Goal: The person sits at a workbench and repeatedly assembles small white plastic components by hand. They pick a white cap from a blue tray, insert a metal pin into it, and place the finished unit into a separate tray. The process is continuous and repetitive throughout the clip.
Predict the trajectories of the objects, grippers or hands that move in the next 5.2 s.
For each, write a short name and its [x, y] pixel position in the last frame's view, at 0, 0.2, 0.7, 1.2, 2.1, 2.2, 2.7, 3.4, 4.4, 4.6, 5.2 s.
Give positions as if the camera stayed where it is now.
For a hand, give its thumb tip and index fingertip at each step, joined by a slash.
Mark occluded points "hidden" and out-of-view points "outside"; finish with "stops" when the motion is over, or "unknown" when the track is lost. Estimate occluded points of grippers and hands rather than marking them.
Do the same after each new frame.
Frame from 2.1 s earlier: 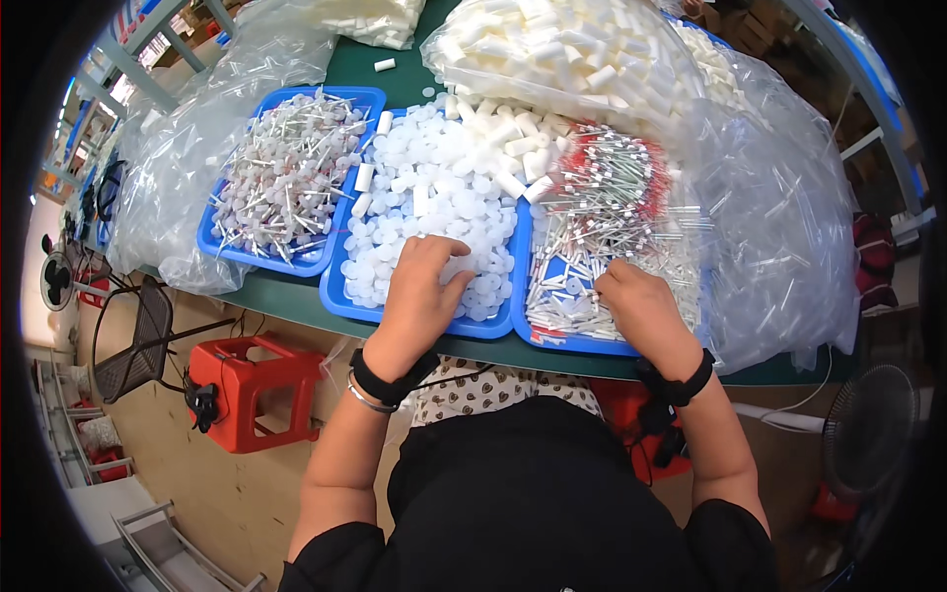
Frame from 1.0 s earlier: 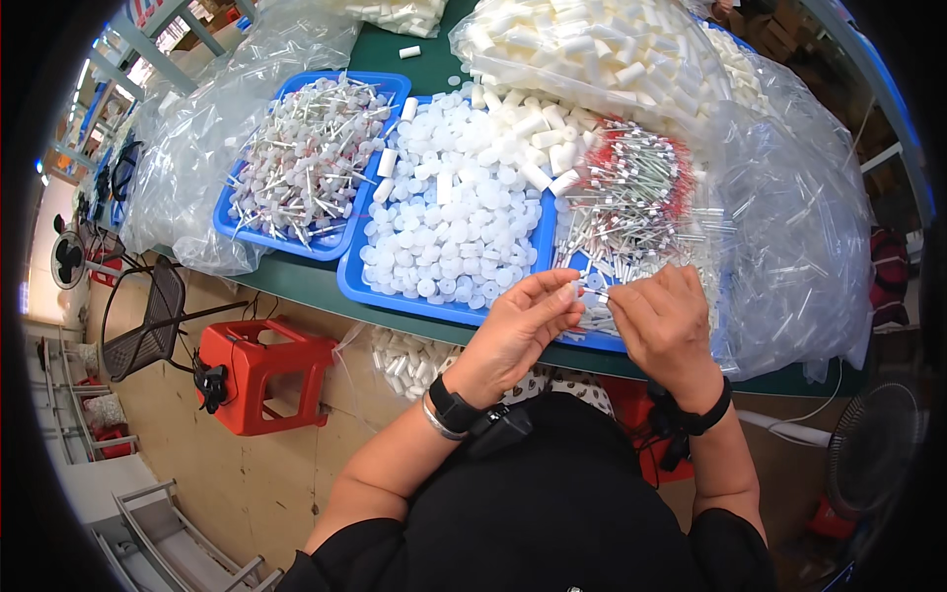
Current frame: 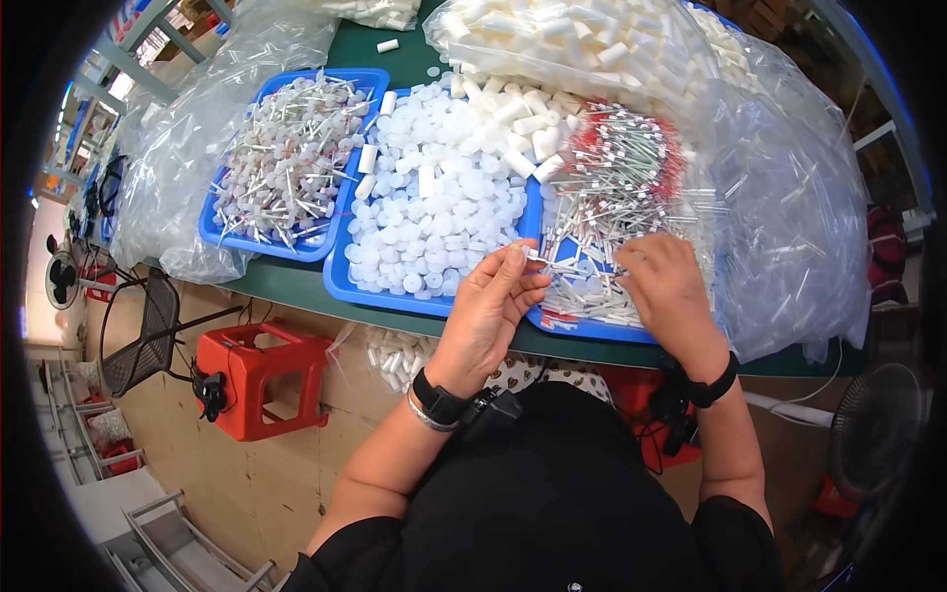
white plastic cap: [524, 252] [532, 261] [548, 269] [547, 267] [572, 288] hidden hidden hidden hidden hidden hidden
metal pin with white collar: [545, 260] [552, 269] [568, 276] [573, 275] [582, 294] hidden hidden hidden hidden hidden hidden
white plastic cap: hidden hidden hidden hidden hidden hidden hidden hidden [544, 273] [562, 283] [566, 282]
left hand: [513, 248]/[533, 246] [520, 255]/[538, 255] [535, 265]/[553, 262] [534, 264]/[552, 260] [560, 290]/[569, 270] [470, 215]/[480, 196] [497, 265]/[508, 235] [477, 251]/[484, 228] [529, 262]/[548, 260] [550, 279]/[562, 272] [553, 277]/[575, 286]
right hand: [627, 275]/[625, 265] [625, 298]/[625, 294] [612, 289]/[619, 286] [612, 295]/[617, 291] [594, 294]/[588, 303] [616, 274]/[609, 273] [638, 272]/[632, 267] [643, 268]/[632, 256] [600, 295]/[607, 291] [596, 296]/[602, 292] [584, 297]/[582, 291]

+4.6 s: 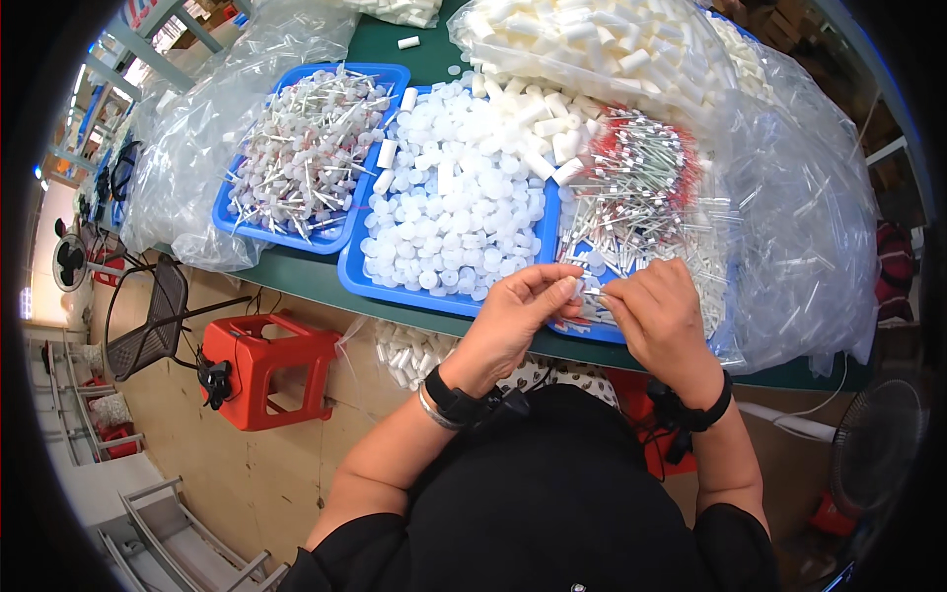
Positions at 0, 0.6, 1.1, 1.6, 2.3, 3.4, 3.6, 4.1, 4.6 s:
white plastic cap: [577, 286] [581, 285] [534, 266] [539, 262] [538, 263] hidden hidden hidden hidden
metal pin with white collar: [598, 292] [591, 291] [561, 287] [570, 279] [570, 281] hidden hidden hidden hidden
metal pin with white collar: hidden hidden hidden hidden hidden hidden hidden [663, 266] [637, 279]
left hand: [566, 282]/[577, 275] [568, 279]/[589, 290] [517, 255]/[542, 250] [524, 254]/[544, 244] [524, 256]/[543, 247] [503, 260]/[507, 234] [522, 283]/[527, 264] [508, 261]/[511, 245] [566, 287]/[586, 283]
right hand: [610, 300]/[616, 296] [598, 301]/[596, 294] [583, 272]/[587, 270] [603, 299]/[606, 291] [600, 302]/[605, 293] [657, 287]/[657, 281] [642, 303]/[648, 301] [658, 272]/[651, 270] [635, 286]/[625, 280]

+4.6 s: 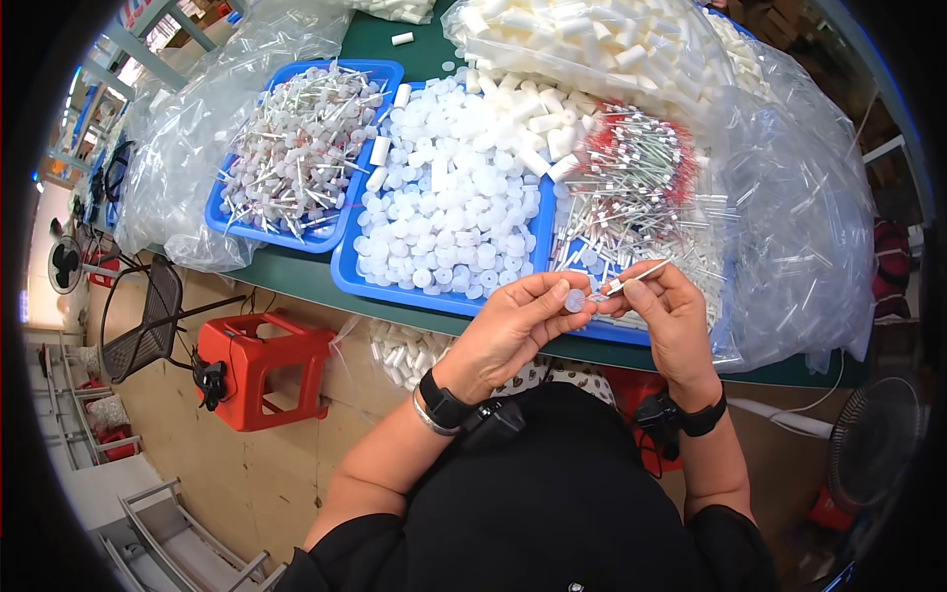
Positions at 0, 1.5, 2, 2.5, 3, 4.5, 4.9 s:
white plastic cap: [574, 300] [581, 297] [581, 290] [545, 263] [558, 272] hidden hidden
metal pin with white collar: [633, 277] [622, 306] [595, 294] [564, 279] [579, 286] hidden hidden
left hand: [562, 285]/[582, 281] [564, 287]/[580, 282] [568, 288]/[584, 283] [526, 257]/[551, 255] [547, 267]/[564, 262] [393, 139]/[397, 124] [509, 265]/[523, 241]
right hand: [632, 283]/[621, 277] [611, 311]/[611, 299] [604, 304]/[603, 295] [649, 280]/[650, 268] [632, 304]/[633, 299] [656, 278]/[647, 270] [647, 284]/[646, 286]

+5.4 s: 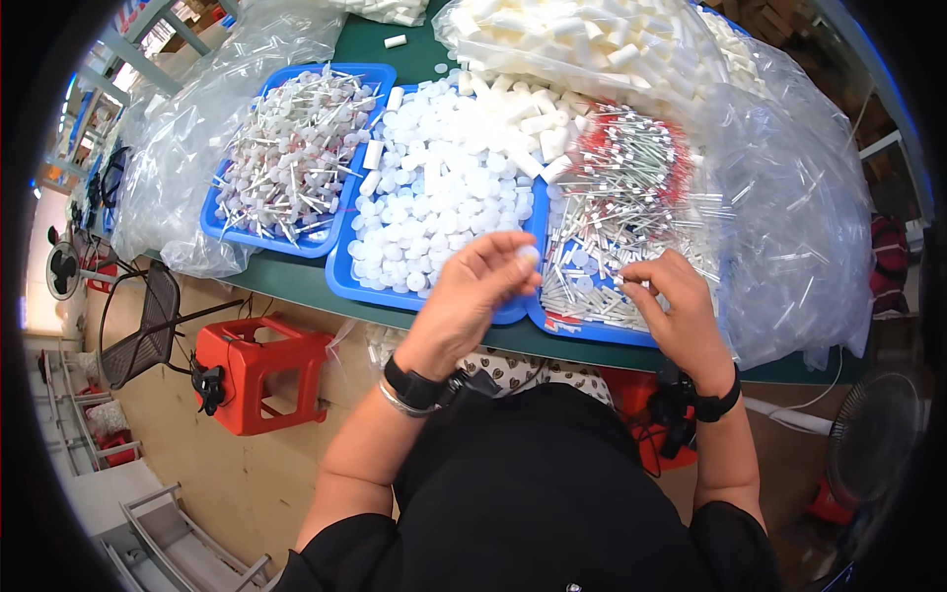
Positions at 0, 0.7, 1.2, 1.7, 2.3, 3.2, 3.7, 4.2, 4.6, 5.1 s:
white plastic cap: [528, 256] [569, 285] [575, 292] [544, 271] [549, 273] hidden hidden hidden hidden hidden
metal pin with white collar: [627, 281] [599, 297] [585, 296] [567, 289] [576, 287] hidden hidden hidden hidden hidden
metal pin with white collar: hidden hidden hidden hidden hidden hidden hidden [672, 270] [646, 286] [630, 282]
left hand: [527, 257]/[533, 243] [555, 283]/[569, 281] [563, 294]/[582, 295] [529, 266]/[550, 266] [537, 271]/[553, 267] [417, 189]/[435, 174] [505, 276]/[514, 251] [510, 254]/[510, 240] [536, 279]/[551, 275] [549, 284]/[577, 290]
right hand: [628, 290]/[632, 282] [612, 309]/[618, 307] [597, 306]/[598, 302] [628, 309]/[626, 302] [620, 307]/[623, 299] [629, 278]/[614, 281] [660, 292]/[651, 288] [667, 273]/[662, 268] [646, 288]/[639, 280] [632, 284]/[624, 275]

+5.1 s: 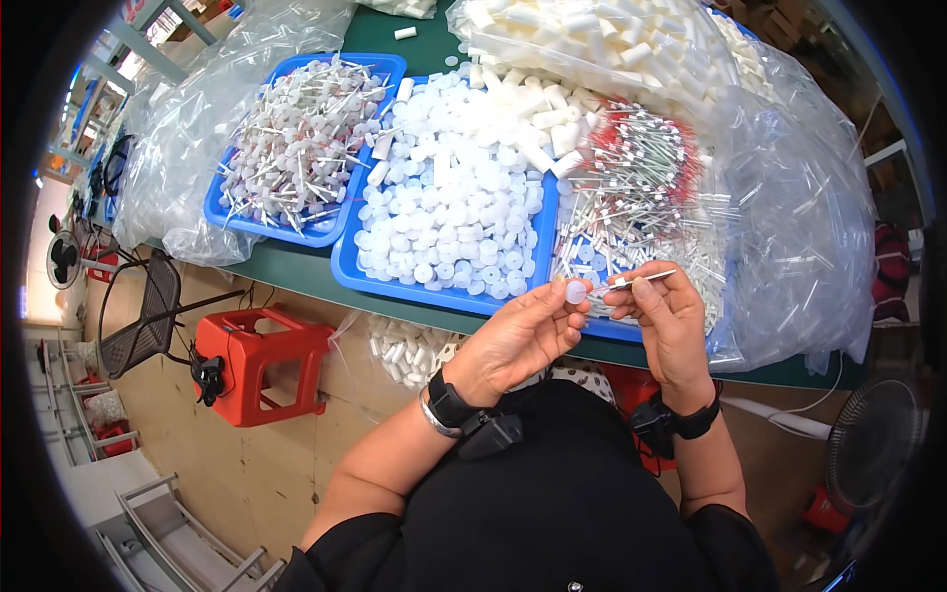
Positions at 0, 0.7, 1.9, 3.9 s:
white plastic cap: [576, 292] [584, 292] [560, 267] hidden
metal pin with white collar: [639, 280] [597, 297] [584, 285] hidden
left hand: [558, 279]/[585, 286] [568, 290]/[586, 287] [549, 270]/[563, 259] [514, 267]/[520, 254]
right hand: [641, 281]/[633, 272] [611, 306]/[609, 295] [620, 314]/[625, 299] [643, 279]/[648, 279]

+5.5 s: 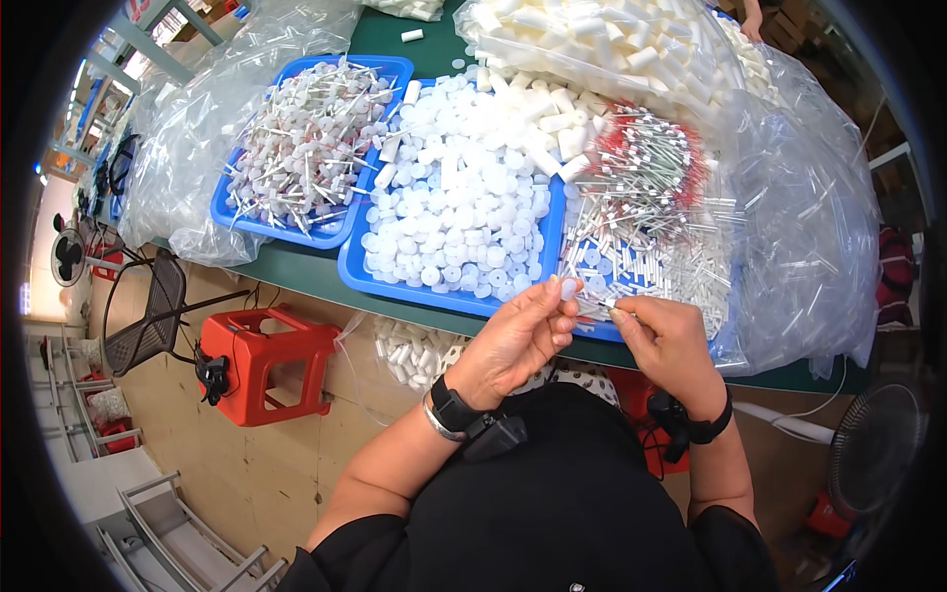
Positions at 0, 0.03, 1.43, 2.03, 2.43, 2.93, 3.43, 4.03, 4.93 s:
white plastic cap: [568, 289] [568, 289] [590, 296] [561, 278] [565, 276] [557, 275] [580, 301] hidden hidden
metal pin with white collar: [607, 305] [607, 305] [597, 302] [584, 298] [594, 294] [587, 292] [590, 310] hidden hidden
left hand: [549, 280]/[578, 287] [550, 280]/[577, 287] [572, 292]/[591, 291] [548, 274]/[567, 268] [550, 273]/[568, 267] [544, 274]/[560, 264] [568, 299]/[579, 284] [516, 273]/[520, 249] [559, 287]/[576, 284]
right hand: [618, 315]/[623, 313] [618, 316]/[623, 313] [601, 318]/[592, 323] [637, 304]/[638, 298] [621, 311]/[627, 304] [622, 309]/[627, 302] [600, 308]/[584, 326] [656, 275]/[647, 264] [640, 293]/[634, 285]

